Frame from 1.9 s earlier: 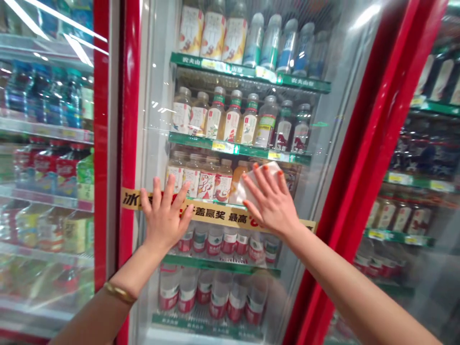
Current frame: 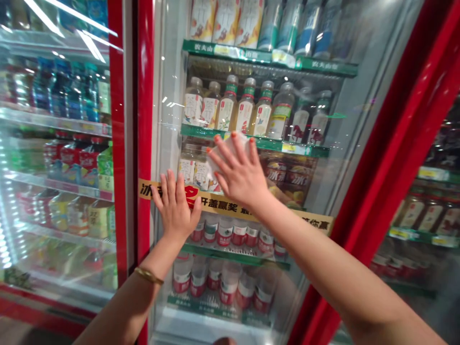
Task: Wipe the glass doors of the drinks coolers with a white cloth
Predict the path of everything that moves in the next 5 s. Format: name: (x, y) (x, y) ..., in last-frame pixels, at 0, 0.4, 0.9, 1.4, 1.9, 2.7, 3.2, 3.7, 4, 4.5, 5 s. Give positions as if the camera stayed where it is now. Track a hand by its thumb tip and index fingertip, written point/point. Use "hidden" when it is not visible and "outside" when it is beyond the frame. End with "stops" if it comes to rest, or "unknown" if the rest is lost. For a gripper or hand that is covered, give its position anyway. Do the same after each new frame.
white cloth: (230, 158) (281, 167) (279, 195) (263, 242) (278, 261) (264, 262) (262, 266) (271, 248) (246, 232) (220, 238) (200, 231)
left hand: (200, 199)/(180, 175) (199, 199)/(183, 175) (212, 207)/(208, 183) (229, 219)/(232, 199) (228, 221)/(231, 200) (229, 220)/(231, 200) (229, 220)/(231, 200) (227, 220)/(230, 201) (223, 222)/(223, 203) (194, 238)/(189, 221) (178, 254)/(168, 228)
right hand: (218, 183)/(207, 158) (257, 187)/(257, 161) (266, 217)/(270, 195) (256, 250)/(267, 232) (264, 261)/(271, 245) (256, 266)/(256, 248) (251, 266)/(248, 249) (253, 252)/(254, 235) (238, 245)/(234, 227) (212, 258)/(204, 239) (188, 254)/(176, 236)

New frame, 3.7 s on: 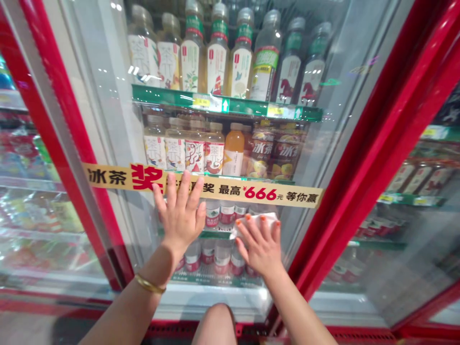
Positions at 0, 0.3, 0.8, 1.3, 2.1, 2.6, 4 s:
white cloth: (254, 226) (227, 213) (198, 221) (175, 217) (164, 230) (163, 242) (177, 231)
left hand: (203, 202)/(201, 181) (199, 205)/(191, 184) (170, 224)/(157, 208) (146, 245)/(128, 219) (186, 225)/(169, 207) (189, 229)/(165, 216) (197, 220)/(177, 202)
right hand: (236, 231)/(234, 215) (220, 226)/(212, 209) (190, 243)/(178, 225) (163, 242)/(143, 226) (235, 208)/(232, 186) (234, 209)/(232, 187) (244, 215)/(244, 193)

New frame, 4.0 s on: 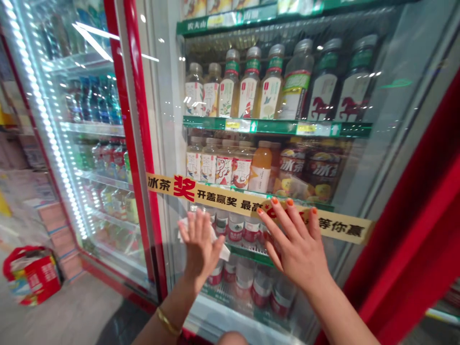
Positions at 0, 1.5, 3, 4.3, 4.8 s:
white cloth: (203, 237) (193, 260) (184, 244) (228, 235) (208, 240)
left hand: (220, 230)/(205, 210) (208, 250)/(192, 237) (198, 237)/(179, 220) (244, 240)/(245, 219) (227, 234)/(217, 215)
right hand: (267, 235)/(266, 211) (286, 242)/(300, 224) (286, 241)/(299, 223) (288, 246)/(305, 226) (290, 249)/(306, 232)

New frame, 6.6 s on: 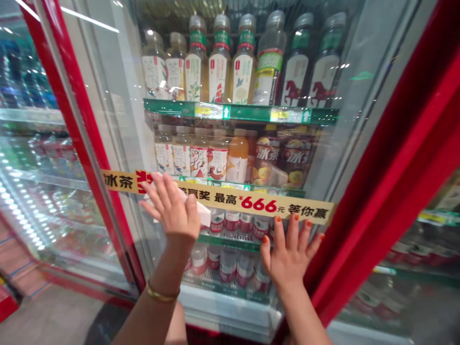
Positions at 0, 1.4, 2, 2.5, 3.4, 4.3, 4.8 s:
white cloth: (184, 204) (192, 219) (236, 228) (197, 219) (145, 224) (167, 215) (168, 196)
left hand: (193, 200)/(165, 179) (201, 214)/(171, 195) (250, 229)/(255, 210) (210, 225)/(178, 206) (177, 230)/(145, 216) (208, 229)/(186, 207) (209, 214)/(180, 191)
right hand: (266, 236)/(278, 220) (267, 243)/(268, 220) (269, 255)/(277, 241) stops

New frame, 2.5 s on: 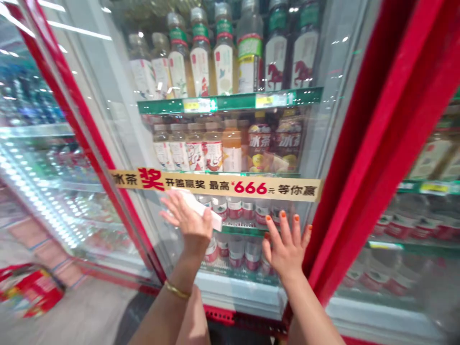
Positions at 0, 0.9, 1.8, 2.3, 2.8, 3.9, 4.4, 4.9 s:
white cloth: (194, 208) (148, 216) (166, 206) (164, 189) (182, 182) (225, 232) (205, 223) (193, 205)
left hand: (206, 212)/(175, 198) (178, 220)/(147, 209) (205, 216)/(182, 198) (203, 202)/(175, 183) (220, 200)/(197, 177) (244, 247)/(236, 226) (224, 239)/(213, 217) (214, 217)/(199, 191)

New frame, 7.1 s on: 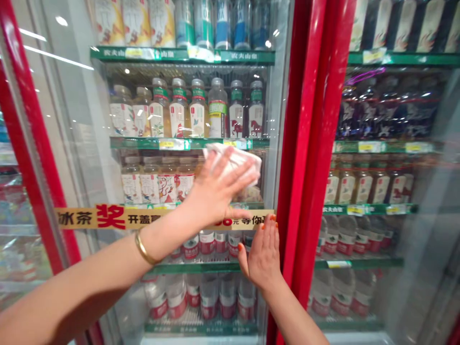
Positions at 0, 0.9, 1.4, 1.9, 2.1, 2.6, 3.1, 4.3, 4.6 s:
white cloth: (232, 165) (214, 131) (121, 155) (70, 177) (113, 211) (128, 213) (132, 231) (131, 226) (105, 220)
left hand: (244, 221)/(247, 180) (242, 183)/(247, 147) (176, 188)/(155, 148) (129, 200)/(102, 167) (149, 230)/(137, 197) (159, 235)/(152, 199) (165, 243)/(150, 213) (163, 244)/(135, 212) (155, 228)/(121, 207)
right hand: (241, 241)/(259, 225) (242, 243)/(244, 223) (230, 243)/(241, 221) (229, 229)/(231, 206) stops

